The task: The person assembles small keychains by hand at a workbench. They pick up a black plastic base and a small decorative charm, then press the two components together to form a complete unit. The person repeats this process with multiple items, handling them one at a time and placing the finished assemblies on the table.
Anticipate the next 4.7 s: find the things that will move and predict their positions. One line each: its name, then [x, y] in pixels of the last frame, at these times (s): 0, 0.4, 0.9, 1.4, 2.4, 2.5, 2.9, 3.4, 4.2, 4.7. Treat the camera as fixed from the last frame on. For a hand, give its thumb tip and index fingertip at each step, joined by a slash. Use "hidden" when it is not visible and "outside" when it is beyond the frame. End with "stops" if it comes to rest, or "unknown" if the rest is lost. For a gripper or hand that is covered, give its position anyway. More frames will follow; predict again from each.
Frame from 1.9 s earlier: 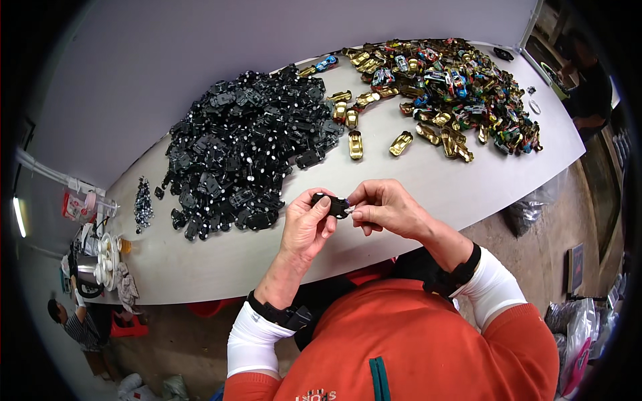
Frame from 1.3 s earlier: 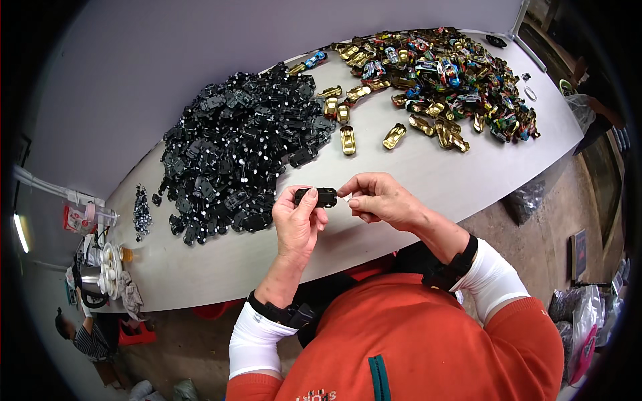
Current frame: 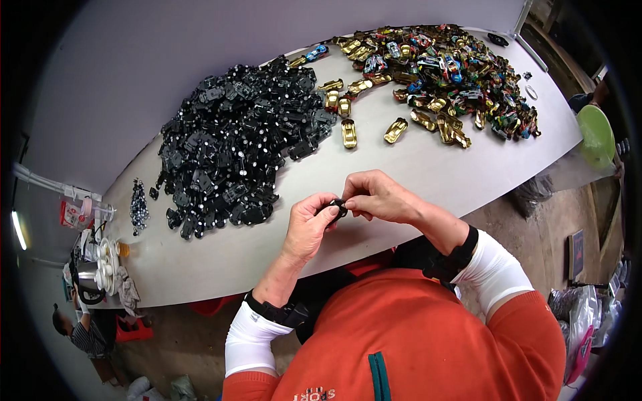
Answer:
toy car with black underside: [334, 210] [337, 206] [362, 262] hidden hidden hidden hidden hidden hidden hidden
gold car shell with colorful print: [395, 130] [395, 130] [395, 130] [396, 132] [396, 155] [395, 158] [395, 174] [395, 174] [383, 165] [340, 183]
black toy car chassis: hidden hidden hidden hidden [327, 166] [328, 167] [328, 183] [319, 185] stops
small black-handled metal tool: hidden hidden [397, 187] hidden hidden hidden hidden hidden hidden [372, 180]
left hand: [337, 206]/[341, 202] [335, 201]/[339, 199] [361, 261]/[366, 260] [350, 287]/[349, 273] [323, 167]/[324, 166] [324, 169]/[325, 167] [319, 184]/[329, 170] [312, 183]/[320, 166] [317, 186]/[328, 175] [319, 190]/[323, 174]
right hand: [346, 205]/[349, 206] [347, 198]/[346, 202] [388, 171]/[383, 177] [408, 138]/[397, 135] [349, 170]/[346, 170] [344, 170]/[342, 173] [344, 184]/[348, 189] [410, 146]/[409, 142] [395, 166]/[381, 168] [354, 190]/[351, 179]

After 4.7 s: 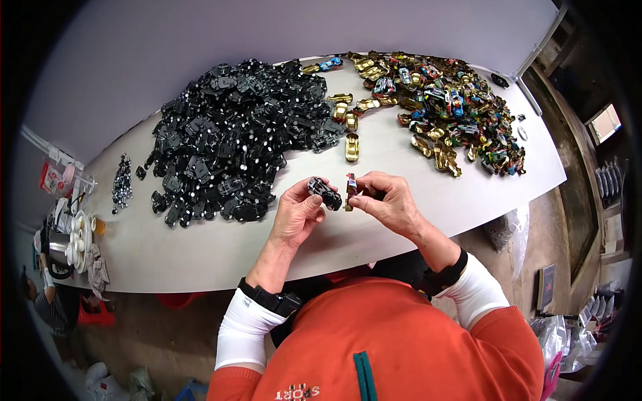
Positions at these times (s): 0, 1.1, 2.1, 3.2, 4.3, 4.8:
gold car shell with colorful print: [351, 191] [329, 198] [325, 195] [339, 188] [351, 213] [355, 232]
black toy car chassis: [324, 193] [330, 202] [320, 199] [324, 192] [334, 215] [339, 233]
small black-handled metal tool: [372, 193] [359, 206] [346, 207] [345, 197] hidden hidden
left hand: [320, 196]/[325, 182] [331, 207]/[331, 187] [316, 192]/[318, 189] [325, 186]/[320, 186] [338, 214]/[343, 213] [340, 237]/[345, 239]
right hand: [353, 200]/[352, 190] [340, 211]/[331, 180] [349, 206]/[338, 199] [345, 198]/[334, 192] [349, 212]/[347, 214] [356, 229]/[353, 234]

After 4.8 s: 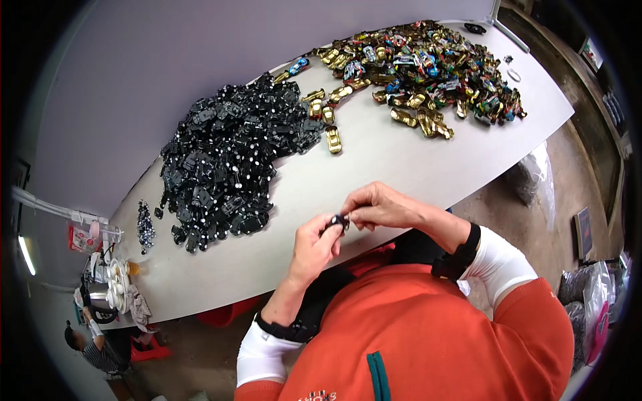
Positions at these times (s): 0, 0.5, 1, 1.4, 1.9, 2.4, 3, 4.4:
gold car shell with dark print: [333, 139] [333, 139] [353, 137] [368, 164] [364, 160] [361, 161] [366, 181] [353, 197]
black toy car chassis: hidden hidden hidden [313, 166] [321, 195] [323, 221] [323, 227] [316, 226]
left hand: [339, 229]/[344, 230] [366, 261]/[360, 247] [314, 154]/[307, 149] [312, 177]/[305, 167] [317, 203]/[308, 185] [311, 220]/[314, 210] [310, 229]/[316, 212] [301, 228]/[308, 212]
right hand: [351, 217]/[349, 223] [350, 143]/[360, 140] [371, 135]/[364, 127] [392, 156]/[377, 146] [335, 189]/[339, 194] [368, 163]/[363, 161] [365, 168]/[360, 159] [356, 204]/[363, 188]

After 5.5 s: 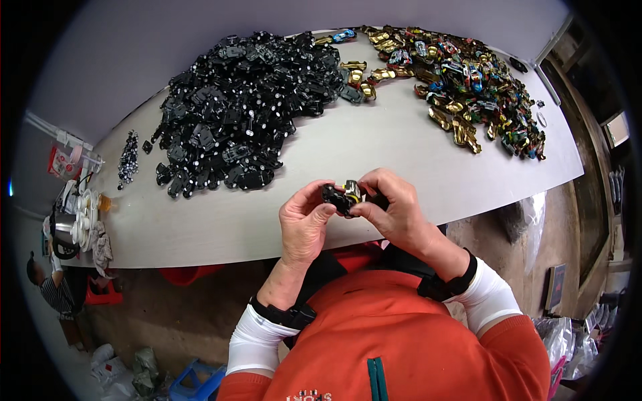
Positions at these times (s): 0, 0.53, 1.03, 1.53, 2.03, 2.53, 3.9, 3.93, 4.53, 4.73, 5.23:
gold car shell with dark print: [353, 192] [345, 198] [352, 199] [362, 195] [363, 191] [327, 185] [346, 175] [344, 177] [359, 208] [358, 207] [361, 202]
black toy car chassis: [338, 199] [343, 204] [353, 205] [360, 200] [360, 197] [323, 189] [340, 179] [338, 180] [349, 212] [349, 211] [352, 206]
small black-handled metal tool: [379, 198] [376, 211] [381, 211] [386, 211] [392, 204] hidden [362, 192] [364, 193] hidden hidden hidden
left hand: [333, 207]/[329, 182] [345, 210]/[340, 186] [360, 212]/[351, 184] [358, 206]/[349, 180] [366, 201]/[359, 175] [321, 185]/[321, 183] [337, 174]/[336, 171] [335, 174]/[337, 171] [353, 218]/[357, 212] [352, 219]/[357, 211] [359, 210]/[362, 206]
right hand: [353, 212]/[363, 190] [353, 218]/[352, 196] [364, 218]/[355, 191] [359, 215]/[358, 184] [362, 212]/[372, 177] [371, 184]/[358, 182] [366, 192]/[360, 192] [367, 199]/[360, 201] [371, 208]/[366, 211] [366, 208]/[366, 212] [367, 199]/[364, 206]

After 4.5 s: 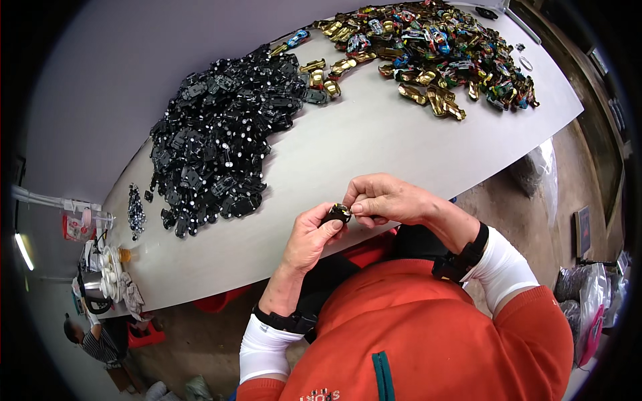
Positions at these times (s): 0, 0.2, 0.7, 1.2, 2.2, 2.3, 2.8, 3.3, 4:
black toy car chassis: [336, 216] [336, 215] [337, 209] [347, 254] hidden hidden hidden hidden hidden
gold car shell with red and blue print: hidden hidden hidden hidden [384, 146] [385, 147] [378, 145] [407, 139] [351, 154]
black toy car chassis: hidden hidden hidden hidden hidden hidden [357, 121] [382, 109] [337, 164]
bunch of black toy car chassis: hidden hidden hidden hidden hidden [246, 200] [289, 167] [280, 165] [280, 165]
left hand: [342, 220]/[346, 213] [342, 221]/[346, 212] [345, 212]/[348, 206] [346, 240]/[351, 243] [268, 206]/[235, 182] [270, 206]/[230, 185] [308, 177]/[284, 151] [365, 124]/[358, 109] [336, 176]/[328, 153]
right hand: [354, 208]/[351, 212] [350, 209]/[352, 213] [350, 199]/[350, 205] [446, 140]/[447, 142] [391, 139]/[389, 134] [392, 135]/[391, 127] [382, 157]/[382, 140] [404, 152]/[410, 136] [353, 170]/[354, 149]

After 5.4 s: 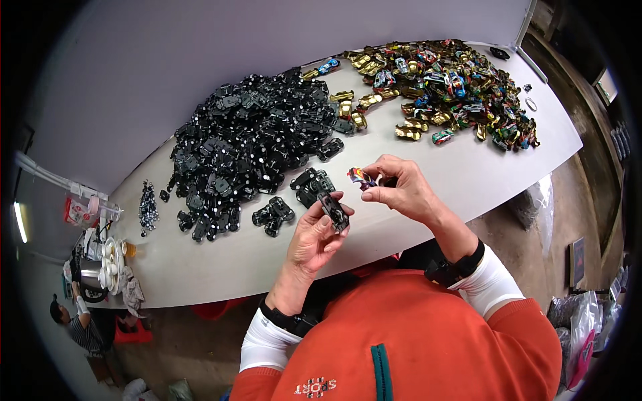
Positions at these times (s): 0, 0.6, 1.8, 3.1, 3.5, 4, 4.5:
gold car shell with red and blue print: [362, 179] [359, 196] [341, 205] [348, 213] [342, 209] [345, 207] [339, 189]
black toy car chassis: [333, 211] [327, 209] [336, 208] [346, 215] [344, 212] [345, 210] [339, 191]
small black-handled metal tool: [388, 181] [380, 197] hidden [363, 214] [373, 204] [371, 199] [370, 194]
left hand: [329, 218]/[340, 197] [329, 216]/[327, 194] [348, 220]/[334, 185] [337, 211]/[342, 208] [346, 210]/[344, 208] [348, 204]/[345, 204] [338, 185]/[337, 188]
right hand: [363, 203]/[359, 182] [356, 208]/[364, 199] [352, 215]/[340, 191] [366, 219]/[356, 213] [361, 213]/[362, 211] [361, 210]/[362, 207] [356, 199]/[357, 195]

